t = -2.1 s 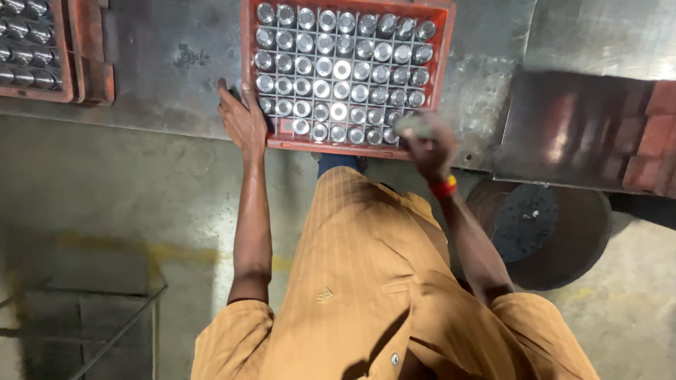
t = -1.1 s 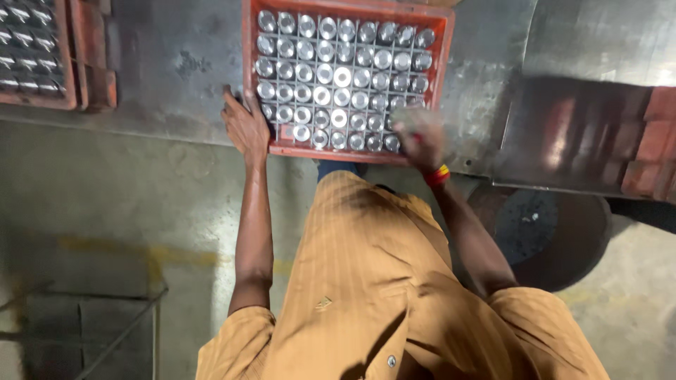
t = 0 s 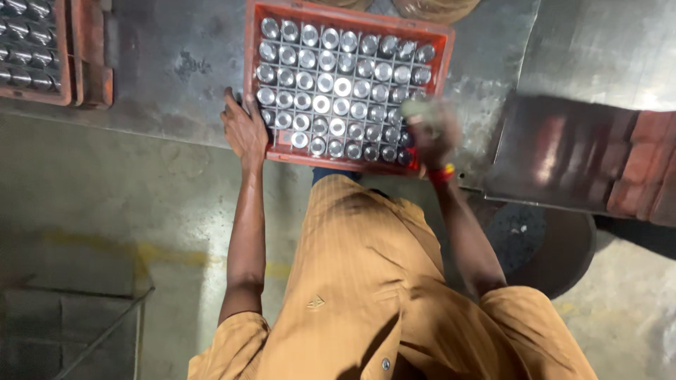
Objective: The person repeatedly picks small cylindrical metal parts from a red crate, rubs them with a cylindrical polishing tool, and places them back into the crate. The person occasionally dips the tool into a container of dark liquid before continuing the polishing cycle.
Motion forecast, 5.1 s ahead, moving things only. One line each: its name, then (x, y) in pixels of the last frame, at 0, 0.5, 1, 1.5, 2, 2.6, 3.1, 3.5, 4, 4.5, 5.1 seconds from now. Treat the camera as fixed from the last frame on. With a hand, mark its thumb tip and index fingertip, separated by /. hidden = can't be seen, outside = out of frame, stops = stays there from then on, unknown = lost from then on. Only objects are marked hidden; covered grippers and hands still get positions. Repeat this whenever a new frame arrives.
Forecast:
pale grey-green cylindrical tool: (421, 111) (437, 91) (439, 85) (474, 84) (468, 113) (460, 136) (457, 142) (454, 145) (453, 140) (441, 116) (430, 102)
left hand: (250, 95)/(228, 89) (249, 95)/(227, 89) (251, 96)/(230, 90) (252, 99)/(231, 91) (398, 105)/(416, 99) (405, 100)/(397, 102) (414, 99)/(416, 90) (414, 100)/(413, 91) (418, 97)/(412, 81) (298, 73)/(283, 62) (271, 63)/(262, 73)
right hand: (415, 119)/(430, 101) (429, 100)/(447, 90) (436, 88)/(456, 64) (472, 85)/(513, 64) (470, 109)/(509, 92) (460, 133)/(491, 118) (457, 139)/(485, 124) (457, 141)/(484, 126) (452, 139)/(485, 123) (434, 117)/(459, 99) (430, 94)/(445, 77)

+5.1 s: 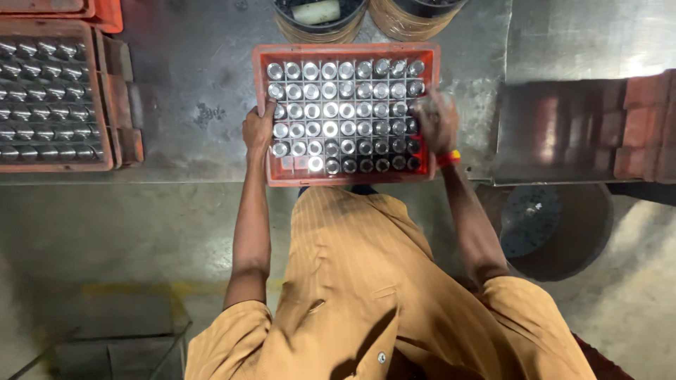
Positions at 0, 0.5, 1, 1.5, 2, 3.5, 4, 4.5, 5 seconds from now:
pale grey-green cylindrical tool: (427, 108) (451, 79) (420, 80) (430, 55) (447, 51) (403, 83) (399, 105) (399, 125) (397, 105)
right hand: (425, 101)/(437, 83) (447, 78)/(476, 60) (413, 78)/(428, 52) (423, 63)/(439, 36) (441, 55)/(462, 31) (398, 88)/(415, 65) (394, 109)/(406, 89) (398, 128)/(412, 111) (393, 113)/(406, 97)

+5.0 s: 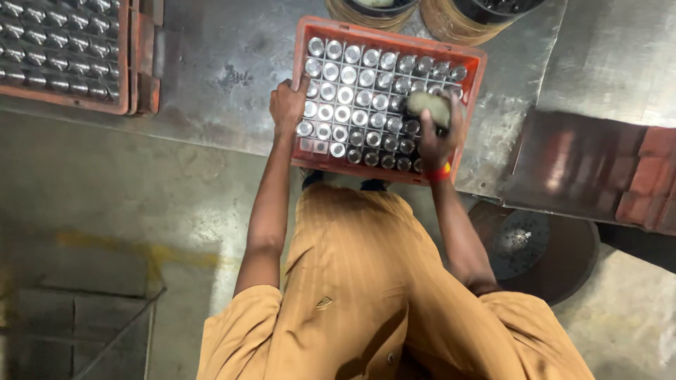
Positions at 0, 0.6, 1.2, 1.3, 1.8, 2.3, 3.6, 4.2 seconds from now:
pale grey-green cylindrical tool: (429, 107) (425, 145) (413, 152) (402, 148) (401, 146) (378, 143) (387, 96) (384, 75)
left hand: (309, 73)/(294, 84) (310, 71)/(294, 81) (308, 72)/(295, 81) (309, 71)/(295, 81) (314, 72)/(301, 83) (318, 73)/(304, 85) (318, 78)/(305, 89) (318, 80)/(306, 91)
right hand: (423, 114)/(441, 100) (417, 153)/(433, 145) (404, 161)/(410, 153) (396, 153)/(403, 141) (405, 154)/(406, 141) (370, 152)/(375, 138) (380, 99)/(389, 80) (374, 79)/(382, 59)

